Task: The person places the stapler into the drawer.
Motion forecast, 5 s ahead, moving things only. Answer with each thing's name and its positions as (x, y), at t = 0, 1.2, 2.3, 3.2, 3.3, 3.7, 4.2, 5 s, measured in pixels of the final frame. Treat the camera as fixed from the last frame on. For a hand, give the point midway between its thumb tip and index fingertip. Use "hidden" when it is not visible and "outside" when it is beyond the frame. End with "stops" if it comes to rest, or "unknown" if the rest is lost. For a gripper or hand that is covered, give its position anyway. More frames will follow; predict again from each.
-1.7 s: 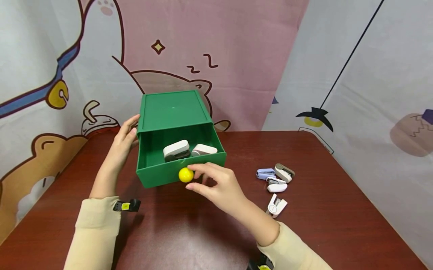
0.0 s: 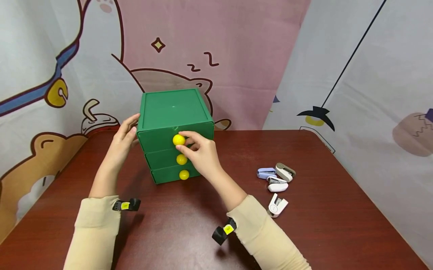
green middle drawer with yellow knob: (175, 157) (178, 157) (181, 170) (184, 182) stops
right hand: (181, 141) (187, 160) (189, 177) (193, 194) (193, 194) (197, 191) (220, 182) (270, 168)

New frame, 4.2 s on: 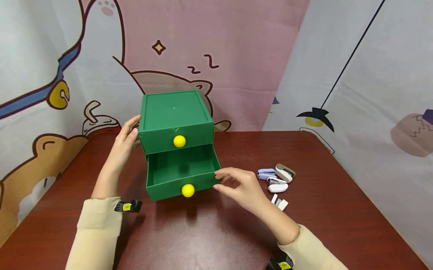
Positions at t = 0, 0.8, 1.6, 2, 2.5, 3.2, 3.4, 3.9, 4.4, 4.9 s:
brown and white mini stapler: (285, 173) (285, 173) (285, 173) (285, 172) (286, 173) (281, 163) (277, 161) (258, 154) (235, 154) (216, 155)
right hand: (220, 182) (270, 169) (290, 168) (291, 171) (293, 172) (288, 164) (284, 162) (265, 154) (241, 154) (221, 154)

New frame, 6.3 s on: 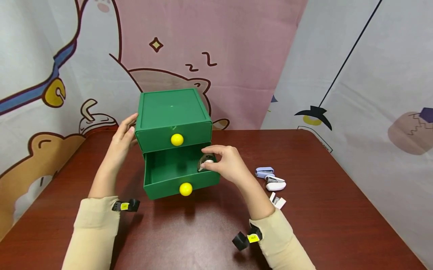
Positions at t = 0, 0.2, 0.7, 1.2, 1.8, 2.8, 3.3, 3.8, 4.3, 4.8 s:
right hand: (206, 158) (207, 157) (217, 152) (235, 155) (254, 161) (278, 175) (282, 181) (281, 183) (280, 184) (281, 180)

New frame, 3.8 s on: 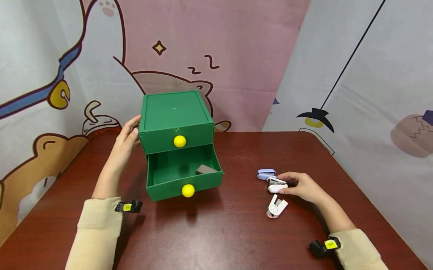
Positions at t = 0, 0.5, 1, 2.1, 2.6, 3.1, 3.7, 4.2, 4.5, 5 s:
white mini stapler: (277, 185) (278, 186) (278, 181) (262, 169) (245, 161) (224, 158) (196, 159) (188, 162) (189, 165) (184, 176)
right hand: (283, 185) (282, 186) (283, 182) (266, 170) (249, 163) (228, 160) (199, 161) (192, 164) stops

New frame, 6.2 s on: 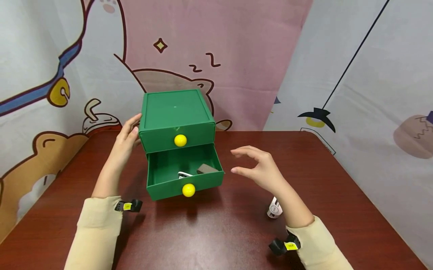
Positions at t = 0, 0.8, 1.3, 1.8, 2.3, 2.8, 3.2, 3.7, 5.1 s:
light blue mini stapler: (268, 176) (268, 176) (268, 176) (267, 174) (267, 174) (266, 171) (264, 166) (259, 161) (211, 160)
right hand: (236, 163) (262, 162) (268, 166) (270, 173) (271, 174) (270, 169) (269, 165) (263, 161) (214, 160)

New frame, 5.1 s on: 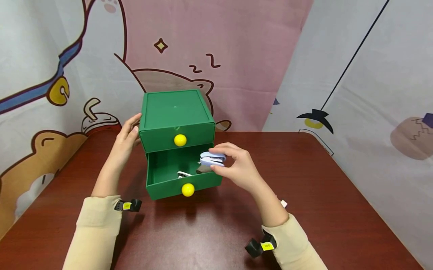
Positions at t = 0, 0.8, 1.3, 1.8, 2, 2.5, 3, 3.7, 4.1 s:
light blue mini stapler: (212, 159) (176, 166) (168, 167) (169, 168) (164, 174) stops
right hand: (214, 160) (178, 167) (170, 167) (168, 169) (168, 169) (169, 167) (174, 171) (188, 185) (191, 190)

